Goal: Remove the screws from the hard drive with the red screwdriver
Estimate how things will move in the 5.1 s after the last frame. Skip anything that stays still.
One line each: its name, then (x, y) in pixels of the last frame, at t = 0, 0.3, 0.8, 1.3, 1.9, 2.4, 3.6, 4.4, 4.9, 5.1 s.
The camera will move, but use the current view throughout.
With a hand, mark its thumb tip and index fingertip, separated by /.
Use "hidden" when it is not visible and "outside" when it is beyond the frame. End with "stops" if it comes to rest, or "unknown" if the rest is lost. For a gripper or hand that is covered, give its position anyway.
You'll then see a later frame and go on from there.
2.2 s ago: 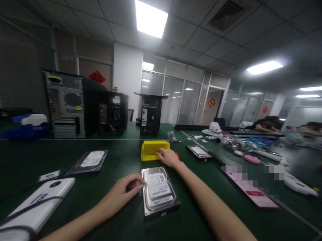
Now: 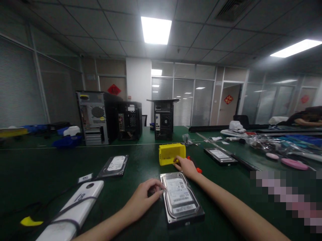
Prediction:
right hand: (175, 164)/(175, 162) (176, 165)/(176, 166) (186, 174)/(184, 172) (189, 180)/(187, 180) (190, 179)/(188, 178) (191, 185)/(187, 185) (194, 189)/(185, 184) (192, 189)/(186, 188) (190, 184)/(187, 186) (189, 183)/(186, 186)

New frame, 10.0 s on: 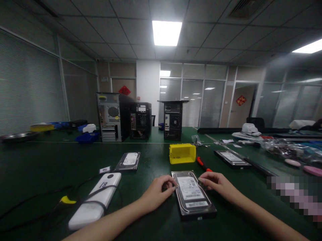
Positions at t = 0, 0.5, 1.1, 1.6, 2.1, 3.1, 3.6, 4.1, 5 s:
right hand: (201, 180)/(198, 182) (201, 184)/(201, 185) (203, 183)/(201, 185) (204, 185)/(201, 186) (205, 186)/(201, 188) (209, 182)/(206, 185) (208, 181)/(205, 187) unknown

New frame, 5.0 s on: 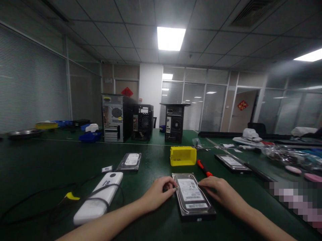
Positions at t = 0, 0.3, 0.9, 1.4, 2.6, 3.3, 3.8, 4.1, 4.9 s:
right hand: (206, 190)/(198, 188) (205, 188)/(196, 187) (203, 189)/(194, 187) (204, 189)/(196, 174) (207, 189)/(197, 173) (207, 188)/(201, 186) (205, 184)/(200, 185) (204, 186)/(197, 185) (206, 189)/(196, 187)

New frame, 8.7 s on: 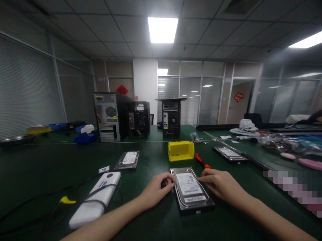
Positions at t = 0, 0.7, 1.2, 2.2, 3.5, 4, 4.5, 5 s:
red and black screwdriver: (205, 165) (205, 165) (205, 165) (205, 165) (207, 167) (218, 149) (209, 149) (211, 149)
right hand: (206, 183)/(199, 185) (206, 182)/(196, 181) (207, 182)/(197, 182) (207, 181)/(198, 183) (204, 162)/(209, 168) (214, 149)/(215, 155) (210, 149)/(206, 149) (209, 152)/(205, 149)

